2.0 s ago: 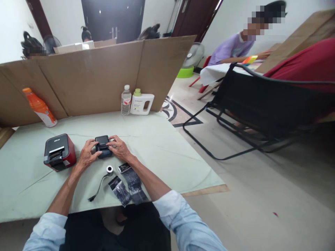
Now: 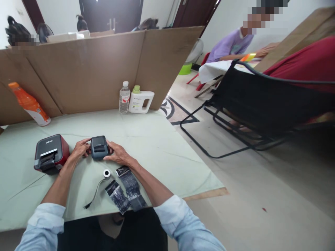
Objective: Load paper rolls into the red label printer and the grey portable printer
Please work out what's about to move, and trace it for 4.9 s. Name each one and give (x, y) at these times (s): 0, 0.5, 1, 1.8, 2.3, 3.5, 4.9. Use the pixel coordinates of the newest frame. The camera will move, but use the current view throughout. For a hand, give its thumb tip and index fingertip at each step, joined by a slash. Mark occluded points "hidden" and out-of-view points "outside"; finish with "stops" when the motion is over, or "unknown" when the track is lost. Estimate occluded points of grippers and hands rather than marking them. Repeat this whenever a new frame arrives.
left hand: (92, 146)/(92, 138) (91, 147)/(93, 139) (91, 147)/(93, 139) (93, 145)/(92, 137) (94, 148)/(95, 138) (95, 142)/(98, 141) (128, 157)/(130, 157)
right hand: (103, 159)/(102, 143) (104, 159)/(102, 144) (104, 159)/(103, 142) (104, 159)/(102, 142) (103, 159)/(102, 143) (103, 156)/(103, 141) (133, 157)/(134, 160)

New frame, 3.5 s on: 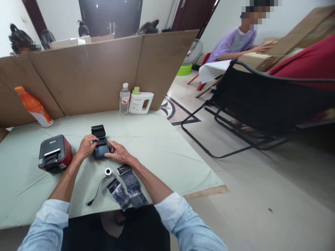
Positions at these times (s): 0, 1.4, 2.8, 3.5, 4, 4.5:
paper roll with narrow black tail: (108, 172) (108, 172) (107, 171) (102, 169) (96, 158) (96, 162)
paper roll with dark printed end: hidden (134, 155) (135, 165) stops
left hand: (97, 142)/(100, 141) (128, 156)/(131, 156) (107, 175)/(109, 168) (104, 171)/(106, 165) (96, 161)/(95, 154) (104, 173)/(108, 170)
right hand: (104, 156)/(104, 141) (133, 156)/(134, 159) (145, 177)/(143, 175) (116, 176)/(116, 165) (109, 169)/(108, 164) (129, 165)/(126, 162)

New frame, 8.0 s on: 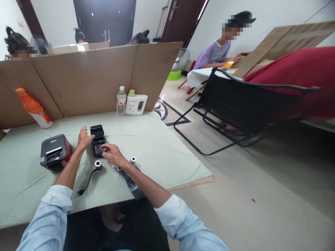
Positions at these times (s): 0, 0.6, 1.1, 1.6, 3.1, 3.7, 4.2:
grey portable printer: (98, 144) (99, 146) (98, 146) (98, 146) (122, 142) stops
left hand: (93, 136)/(88, 126) (93, 147)/(97, 138) (98, 156)/(97, 142) (98, 156)/(97, 143) (119, 151)/(121, 138) (50, 144)/(41, 135) (54, 156)/(52, 153)
right hand: (103, 153)/(99, 148) (101, 152)/(99, 152) (101, 150)/(103, 141) (100, 151)/(102, 142) (125, 144)/(123, 141) (108, 149)/(107, 140) (60, 166)/(60, 154)

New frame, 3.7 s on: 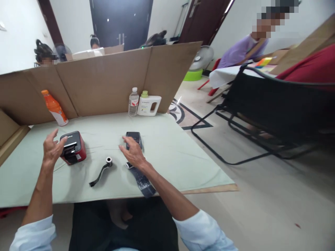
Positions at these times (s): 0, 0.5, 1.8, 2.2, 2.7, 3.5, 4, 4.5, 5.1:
red label printer: (73, 147) (72, 148) (105, 142) (105, 143) (105, 142) (106, 142) (105, 141) (105, 141) (108, 137)
left hand: (68, 137)/(61, 129) (71, 148)/(69, 146) (98, 147)/(98, 139) (97, 147)/(99, 137) (97, 150)/(97, 142) (97, 150)/(98, 145) (96, 143)/(100, 137) (100, 140)/(100, 128) (100, 154)/(104, 141)
right hand: (119, 146)/(119, 137) (76, 157)/(75, 147) (114, 151)/(110, 138) (113, 151)/(109, 141) (111, 151)/(110, 141) (111, 151)/(111, 144) (113, 150)/(112, 138) (113, 150)/(108, 140) (109, 146)/(104, 143)

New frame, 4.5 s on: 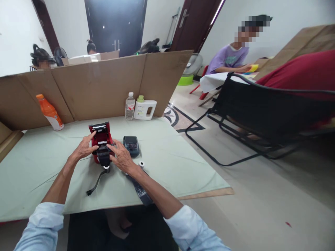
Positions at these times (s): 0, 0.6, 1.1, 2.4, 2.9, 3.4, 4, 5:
paper roll with wide dark tail: (130, 168) (130, 168) (130, 168) (130, 168) (130, 168) (131, 165) (133, 161) (116, 169)
paper roll with long black tail: (103, 146) (102, 148) (94, 136) (134, 154) (164, 157) (159, 161) (145, 158) (129, 166)
left hand: (97, 146)/(97, 133) (97, 161)/(101, 146) (102, 142)/(100, 140) (132, 153)/(137, 155) (158, 157)/(163, 156) (136, 161)/(135, 158) (133, 167)/(138, 159) (111, 168)/(119, 162)
right hand: (110, 155)/(105, 146) (106, 152)/(101, 148) (98, 129)/(95, 134) (174, 164)/(165, 154) (162, 164)/(155, 157) (160, 164)/(157, 166) (148, 161)/(145, 161) (129, 177)/(128, 166)

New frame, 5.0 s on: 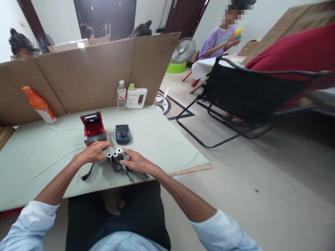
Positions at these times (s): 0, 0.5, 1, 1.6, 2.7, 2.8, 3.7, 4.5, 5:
paper roll with narrow black tail: (99, 155) (99, 155) (97, 152) (94, 149) (92, 133) (93, 133) (94, 138) hidden hidden
left hand: (104, 156)/(111, 149) (95, 156)/(101, 154) unknown
right hand: (120, 162)/(120, 153) (124, 169)/(122, 159) (111, 156)/(110, 152) (99, 156)/(97, 149) (96, 144)/(95, 140) (96, 143)/(95, 139) (97, 146)/(93, 141) (98, 143)/(97, 143) (97, 145)/(96, 144)

